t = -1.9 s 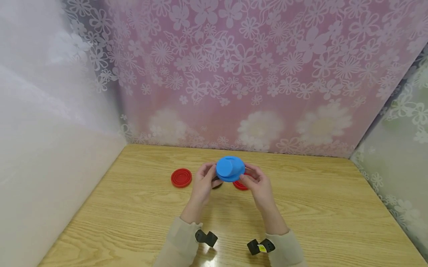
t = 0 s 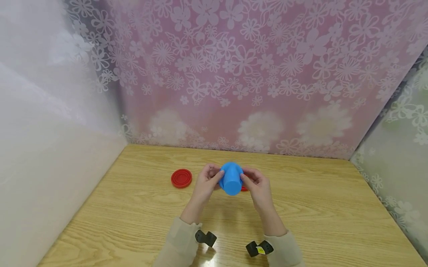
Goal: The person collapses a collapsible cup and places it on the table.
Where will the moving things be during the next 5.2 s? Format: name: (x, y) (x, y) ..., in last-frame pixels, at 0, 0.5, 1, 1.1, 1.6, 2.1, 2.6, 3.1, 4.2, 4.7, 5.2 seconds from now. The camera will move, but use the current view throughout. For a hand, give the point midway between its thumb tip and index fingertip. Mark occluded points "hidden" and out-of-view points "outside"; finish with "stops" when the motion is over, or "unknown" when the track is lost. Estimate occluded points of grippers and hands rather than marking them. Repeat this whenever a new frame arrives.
blue collapsible cup: (231, 178) (233, 184) (232, 187) (233, 188) (233, 189) (231, 188) (232, 186) (236, 182) (234, 182) stops
left hand: (227, 170) (231, 171) (235, 173) (234, 173) (235, 174) (234, 175) (234, 173) (235, 171) (232, 171) (234, 175) (233, 176)

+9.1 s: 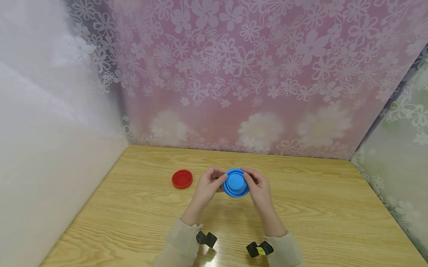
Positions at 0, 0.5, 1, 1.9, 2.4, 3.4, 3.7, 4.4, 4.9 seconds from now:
blue collapsible cup: (236, 183) (228, 170) (230, 172) (234, 181) (231, 186) (232, 187) (234, 184) (234, 175) (233, 175)
left hand: (231, 174) (223, 164) (224, 166) (231, 173) (233, 175) (234, 175) (231, 172) (229, 173) (228, 173)

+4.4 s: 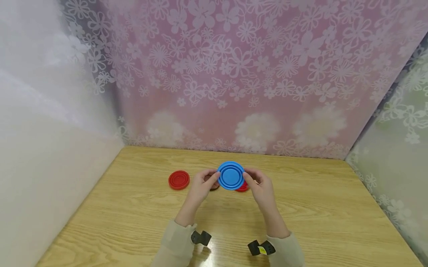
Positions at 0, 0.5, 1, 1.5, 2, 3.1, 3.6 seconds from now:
blue collapsible cup: (231, 176) (230, 176) (232, 174) (231, 175) (235, 176) (266, 180) (269, 182)
left hand: (225, 173) (225, 173) (223, 171) (224, 172) (229, 173) (261, 177) (266, 181)
right hand: (247, 170) (246, 172) (249, 170) (250, 172) (252, 170) (280, 176) (284, 179)

